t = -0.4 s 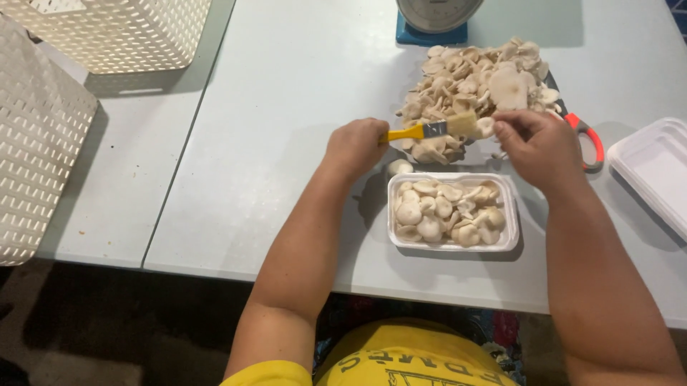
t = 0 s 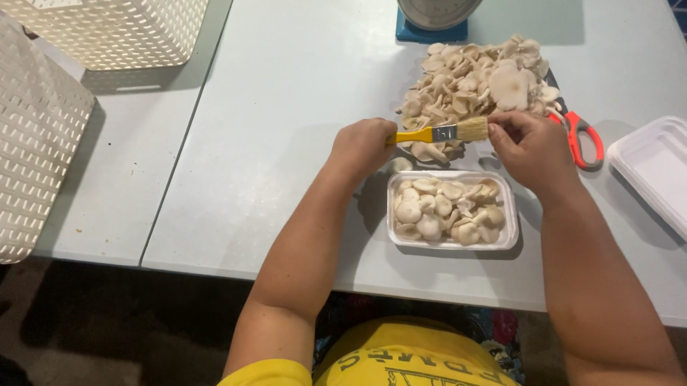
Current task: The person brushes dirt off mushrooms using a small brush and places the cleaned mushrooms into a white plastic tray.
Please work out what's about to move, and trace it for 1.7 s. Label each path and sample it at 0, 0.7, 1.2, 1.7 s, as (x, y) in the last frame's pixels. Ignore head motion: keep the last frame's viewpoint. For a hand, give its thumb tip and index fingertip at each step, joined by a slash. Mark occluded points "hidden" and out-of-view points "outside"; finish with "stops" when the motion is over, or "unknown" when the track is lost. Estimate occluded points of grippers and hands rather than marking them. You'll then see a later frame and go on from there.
yellow-handled brush: (440, 134) (440, 131) (438, 131) (398, 122)
small white mushroom: hidden hidden (486, 125) (500, 117)
left hand: (387, 144)/(388, 148) (388, 143)/(386, 147) (385, 143)/(384, 147) (348, 138)/(346, 142)
right hand: (493, 129)/(489, 122) (493, 130)/(489, 122) (493, 124)/(491, 118) (515, 116)/(516, 110)

